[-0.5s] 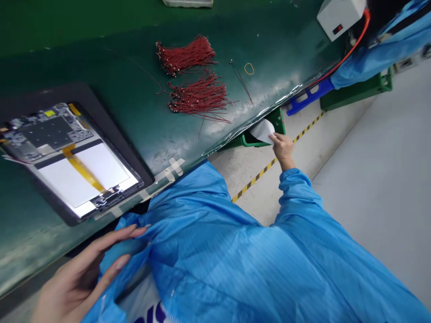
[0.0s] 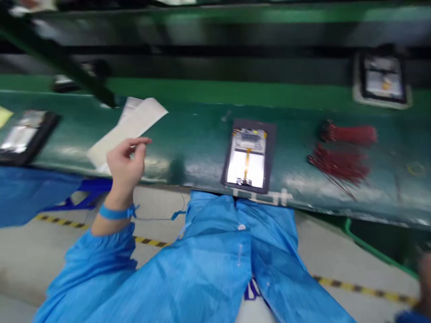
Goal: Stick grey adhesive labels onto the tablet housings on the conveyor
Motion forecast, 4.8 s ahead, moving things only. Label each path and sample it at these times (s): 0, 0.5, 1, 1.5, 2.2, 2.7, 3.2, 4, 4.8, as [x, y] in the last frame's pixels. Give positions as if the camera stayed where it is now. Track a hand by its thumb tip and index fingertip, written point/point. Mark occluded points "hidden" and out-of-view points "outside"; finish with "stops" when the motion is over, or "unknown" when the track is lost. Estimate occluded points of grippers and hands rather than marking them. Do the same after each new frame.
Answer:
sheet of grey adhesive labels: [129, 131] [124, 135] [100, 130] [106, 135] [158, 176] [154, 176] [160, 179] [118, 158] [131, 139]
grey adhesive label: hidden hidden hidden hidden hidden hidden hidden [139, 194] [193, 160]
left hand: [142, 144]/[146, 142] [109, 141]/[93, 140] [77, 148]/[80, 160] [111, 172]/[107, 166] [142, 182]/[146, 181] [141, 177]/[144, 180] [144, 177]/[147, 180] [90, 164]/[97, 159] unknown

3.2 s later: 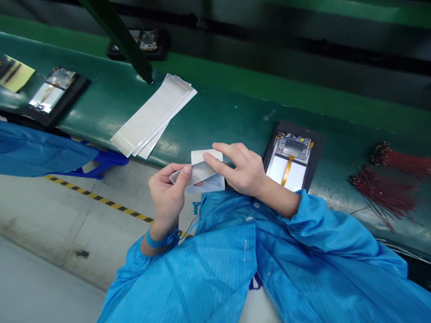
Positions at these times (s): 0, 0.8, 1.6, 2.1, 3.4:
sheet of grey adhesive labels: [204, 170] [168, 140] [173, 121] [175, 114] [175, 114]
grey adhesive label: hidden [217, 192] [255, 161] [263, 160] [275, 150]
left hand: [192, 166]/[189, 169] [146, 143]/[149, 138] unknown
right hand: [219, 163]/[208, 158] [233, 185]/[226, 187] [262, 163]/[260, 162] [271, 165]/[270, 161] [277, 151]/[302, 117]

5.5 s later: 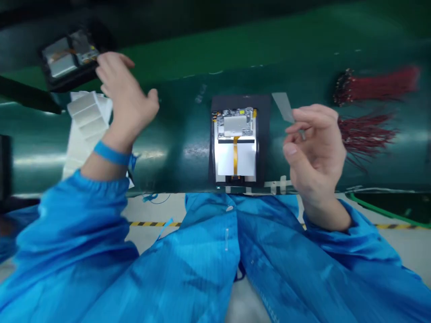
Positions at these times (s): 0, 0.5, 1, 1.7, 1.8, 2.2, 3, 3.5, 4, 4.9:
grey adhesive label: [284, 107] [233, 181] [231, 178] [232, 178] [232, 178] [233, 178] [241, 170] [245, 171] stops
left hand: [176, 89]/[149, 85] [212, 180]/[205, 174] [216, 184]/[218, 183] [216, 186]/[229, 180] [216, 186]/[229, 180] [216, 187]/[227, 180] [231, 183]/[243, 172] [233, 179]/[244, 171] [238, 164]/[244, 161] [235, 181]/[238, 177]
right hand: [285, 144]/[291, 116] [238, 181]/[238, 185] [236, 178]/[235, 182] [236, 178]/[235, 181] [236, 178]/[235, 181] [237, 177]/[238, 177] [361, 156]/[350, 152] [323, 114]/[320, 113] [270, 144]/[270, 151] [258, 176]/[259, 180]

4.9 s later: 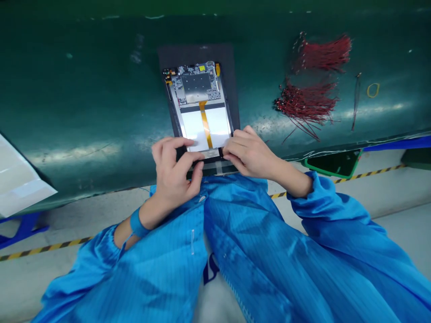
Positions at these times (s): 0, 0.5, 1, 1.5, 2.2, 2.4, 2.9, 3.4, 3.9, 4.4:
left hand: [200, 164]/[202, 159] [207, 168]/[215, 162] [204, 168]/[218, 162] [207, 167]/[218, 163] [216, 165]/[226, 160] [214, 166]/[224, 160] [210, 171]/[178, 132] [204, 170]/[172, 128] [168, 127]/[162, 101] [170, 78]/[167, 85]
right hand: [224, 155]/[227, 159] [224, 154]/[226, 160] [225, 156]/[227, 160] [224, 155]/[227, 160] [226, 156]/[226, 159] [230, 157]/[228, 158] [236, 136]/[237, 126] [235, 139]/[238, 130] [237, 116]/[230, 120] [244, 126]/[236, 126]

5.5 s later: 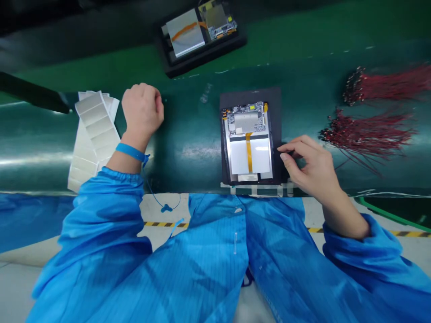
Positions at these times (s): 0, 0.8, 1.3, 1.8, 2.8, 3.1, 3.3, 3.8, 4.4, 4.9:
grey adhesive label: [248, 178] [256, 157] hidden hidden hidden hidden hidden hidden hidden hidden
open tablet housing on black foam pad: [248, 142] [260, 120] outside outside outside stops
open tablet housing on black foam pad: [200, 29] [200, 29] [224, 3] [228, 33] [246, 131] stops
left hand: [172, 104]/[162, 101] [224, 137]/[222, 118] [197, 8]/[185, 48] [203, 66]/[198, 71] [210, 176]/[209, 166] [249, 193]/[247, 159] [255, 187]/[251, 159] [283, 161]/[285, 176] [262, 182]/[259, 189] [239, 182]/[240, 185]
right hand: [284, 154]/[277, 153] [286, 125]/[303, 120] outside outside/[267, 17] [364, 167]/[345, 164] [335, 167]/[329, 169] [336, 164]/[332, 169] [265, 200]/[264, 204] [252, 162]/[249, 165] [243, 181]/[247, 186]

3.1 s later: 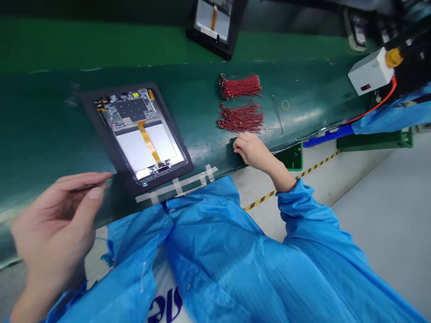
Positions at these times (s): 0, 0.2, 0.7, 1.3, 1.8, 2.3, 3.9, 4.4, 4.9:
left hand: [150, 197]/[147, 162] [155, 188]/[150, 160] [182, 153]/[193, 167] [163, 180]/[171, 189] [137, 189]/[138, 193] [142, 183]/[136, 173] outside outside unknown
right hand: [236, 149]/[235, 152] [235, 146]/[235, 151] [183, 197]/[185, 201] [137, 162]/[144, 167] [141, 186]/[150, 190] [183, 166]/[187, 168] [180, 144]/[180, 145] [140, 157]/[139, 161] outside

